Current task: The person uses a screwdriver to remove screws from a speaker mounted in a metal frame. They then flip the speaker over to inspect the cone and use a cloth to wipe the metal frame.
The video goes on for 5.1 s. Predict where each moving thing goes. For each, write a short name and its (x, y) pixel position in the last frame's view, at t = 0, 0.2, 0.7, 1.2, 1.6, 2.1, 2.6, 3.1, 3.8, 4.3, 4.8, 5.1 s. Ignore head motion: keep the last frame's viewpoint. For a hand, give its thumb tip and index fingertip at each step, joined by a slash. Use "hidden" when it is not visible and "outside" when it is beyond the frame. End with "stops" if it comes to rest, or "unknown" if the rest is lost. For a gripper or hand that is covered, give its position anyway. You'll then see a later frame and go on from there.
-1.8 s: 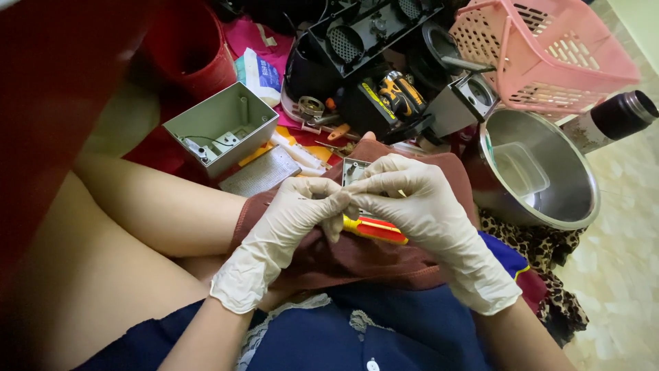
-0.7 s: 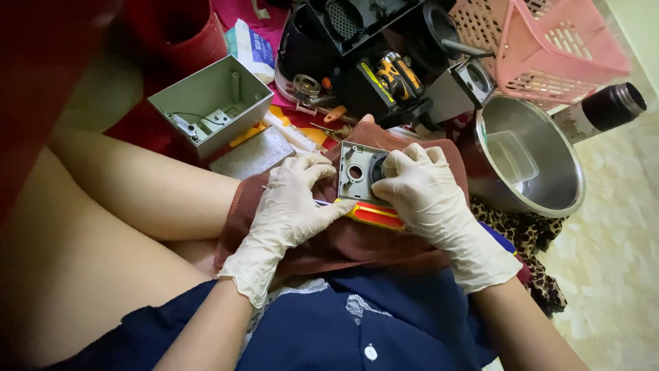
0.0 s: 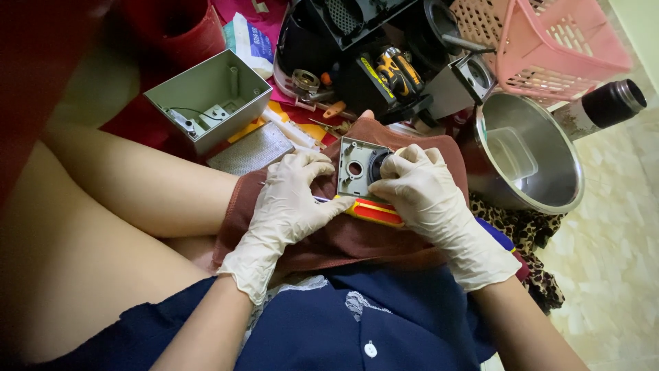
yellow and red screwdriver: (356, 207) (356, 207) (356, 207) (356, 207) (356, 207) (356, 207) (356, 207) (355, 208) (373, 189) (496, 234) (479, 239) (478, 238)
speaker in grey rectangular frame: (375, 171) (374, 171) (375, 170) (374, 170) (374, 171) (378, 172) (378, 174) (379, 173) (393, 169) (398, 177) stops
left hand: (349, 206)/(333, 174) (351, 206)/(333, 174) (348, 207)/(331, 177) (350, 206)/(333, 175) (348, 210)/(332, 177) (349, 213)/(334, 182) (349, 212)/(333, 182) (346, 214)/(334, 185) (343, 168)/(338, 191) (387, 216)/(379, 187) (383, 218)/(386, 186) (381, 217)/(385, 186)
right hand: (369, 190)/(370, 196) (366, 189)/(371, 193) (367, 186)/(366, 191) (367, 190)/(367, 190) (364, 195)/(373, 196) (368, 203)/(385, 196) (367, 198)/(369, 188) (384, 187)/(378, 183) (451, 268)/(428, 175) (516, 221)/(507, 224) (499, 227)/(487, 231) (499, 225)/(486, 228)

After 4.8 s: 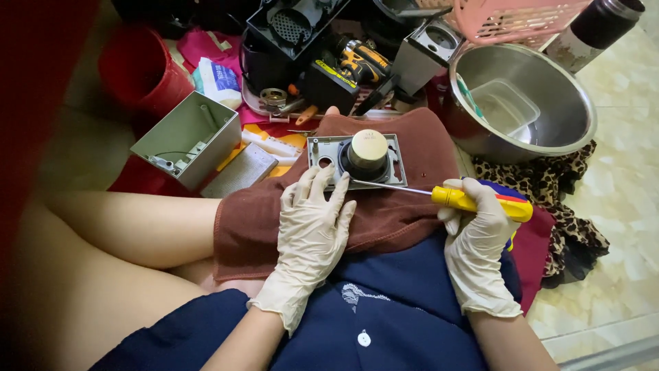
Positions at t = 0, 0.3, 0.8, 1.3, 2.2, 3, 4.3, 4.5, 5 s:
yellow and red screwdriver: (450, 197) (447, 196) (443, 193) (423, 154) (376, 115) (378, 116) (376, 108) (376, 116) (376, 125)
speaker in grey rectangular frame: (356, 162) (356, 162) (355, 164) (356, 163) (363, 168) (364, 175) stops
left hand: (354, 203)/(349, 173) (353, 203)/(349, 173) (352, 203)/(349, 176) (354, 206)/(339, 173) (380, 158)/(347, 123) (399, 155)/(383, 114) (397, 135)/(393, 114) (406, 133)/(389, 111) (406, 150)/(392, 122)
right hand: (473, 179)/(465, 187) (472, 177)/(462, 184) (462, 174)/(448, 176) (425, 122)/(425, 129) (347, 75)/(379, 103) (366, 81)/(403, 70) (366, 106)/(373, 89) (365, 90)/(397, 89) (372, 92)/(397, 95)

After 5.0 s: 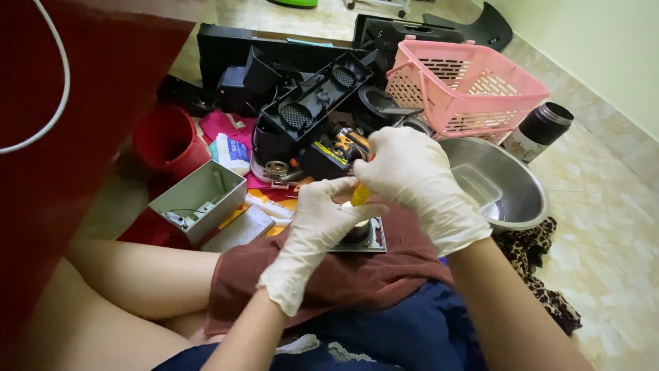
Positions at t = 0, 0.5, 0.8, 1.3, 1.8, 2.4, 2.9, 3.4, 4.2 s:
yellow and red screwdriver: (361, 191) (360, 193) (356, 178) (362, 185) (360, 191) (362, 181) (358, 190) (361, 192) (399, 159)
speaker in grey rectangular frame: (353, 231) (353, 231) (353, 231) (353, 231) (353, 231) (353, 231) (353, 231) (353, 231) (337, 230)
left hand: (385, 211)/(373, 189) (379, 210)/(373, 196) (370, 202)/(368, 188) (371, 206)/(370, 194) (372, 205)/(369, 193) (376, 205)/(371, 184) (374, 207)/(369, 195) (375, 212)/(369, 198) (298, 221)/(306, 201)
right hand: (358, 166)/(377, 169) (355, 176)/(378, 173) (351, 180)/(364, 158) (353, 181)/(363, 154) (352, 178)/(383, 173) (355, 182)/(374, 155) (353, 173)/(379, 171) (354, 178)/(381, 176) (422, 132)/(431, 141)

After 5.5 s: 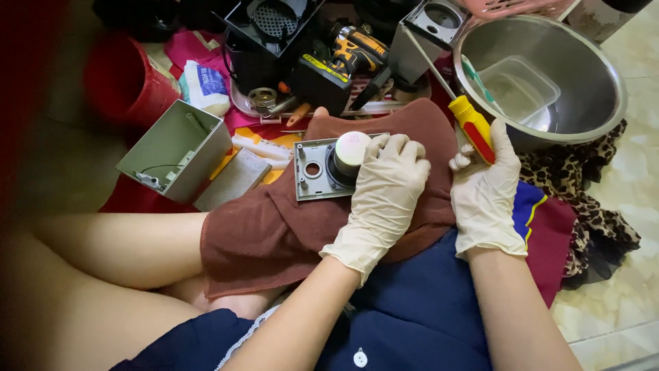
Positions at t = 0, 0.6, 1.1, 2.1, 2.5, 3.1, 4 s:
yellow and red screwdriver: (463, 111) (298, 189) (277, 219) (260, 215) (260, 212) (260, 215) (255, 214)
left hand: (441, 161)/(433, 153) (298, 148)/(299, 141) (298, 181)/(295, 180) (260, 177)/(272, 175) (256, 173)/(269, 169) (253, 174)/(271, 172) (251, 176)/(271, 172)
right hand: (500, 117)/(485, 133) (326, 190)/(330, 173) (295, 195)/(284, 185) (387, 191)/(390, 183) (387, 188)/(387, 179) (387, 187)/(386, 186) (378, 190)/(377, 177)

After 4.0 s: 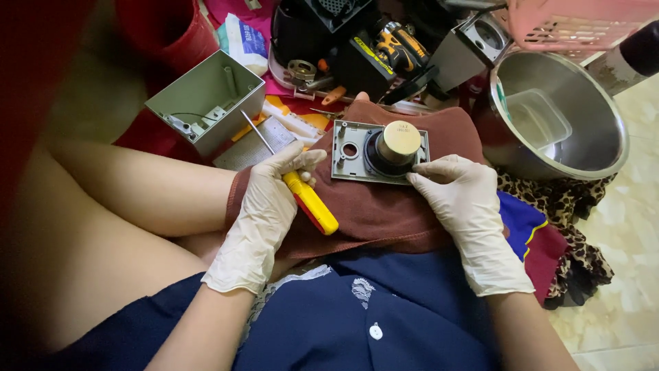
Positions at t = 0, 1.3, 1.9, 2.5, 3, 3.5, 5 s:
yellow and red screwdriver: (295, 182) (390, 136) (536, 111) (494, 100) (493, 101) (488, 105) (478, 145)
speaker in grey rectangular frame: (382, 153) hidden (383, 151) (384, 150) (384, 149) (385, 150) (368, 137)
left hand: (302, 143)/(316, 143) (334, 94)/(365, 78) (412, 205)/(407, 174) (409, 205)/(407, 175) (409, 204)/(406, 174) (410, 205)/(407, 175) (455, 169)/(455, 154)
right hand: (413, 183)/(415, 170) (385, 144)/(400, 109) (588, 61)/(576, 76) (518, 44)/(523, 67) (516, 45)/(519, 68) (509, 53)/(516, 66) (487, 125)/(523, 128)

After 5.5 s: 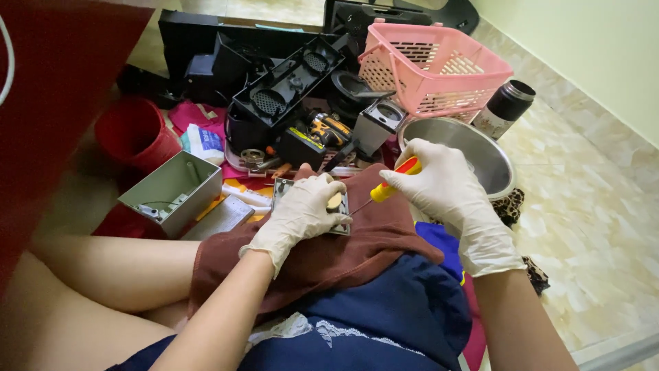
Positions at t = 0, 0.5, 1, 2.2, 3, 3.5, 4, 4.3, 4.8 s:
yellow and red screwdriver: (385, 190) (376, 150) (361, 155) (342, 142) (344, 138) (343, 147) stops
speaker in grey rectangular frame: (312, 206) (302, 188) (293, 198) stops
left hand: (342, 223)/(343, 194) (339, 178)/(317, 158) (312, 178)/(310, 165) (318, 187)/(314, 170) (317, 181)/(314, 170) (320, 181)/(312, 171) (320, 188)/(312, 173) stops
right hand: (386, 182)/(398, 172) (383, 149)/(390, 133) (361, 146)/(376, 148) (347, 144)/(337, 117) (350, 142)/(341, 128) (345, 142)/(352, 141) (348, 147)/(346, 132) (342, 141)/(355, 136) (351, 153)/(340, 136)

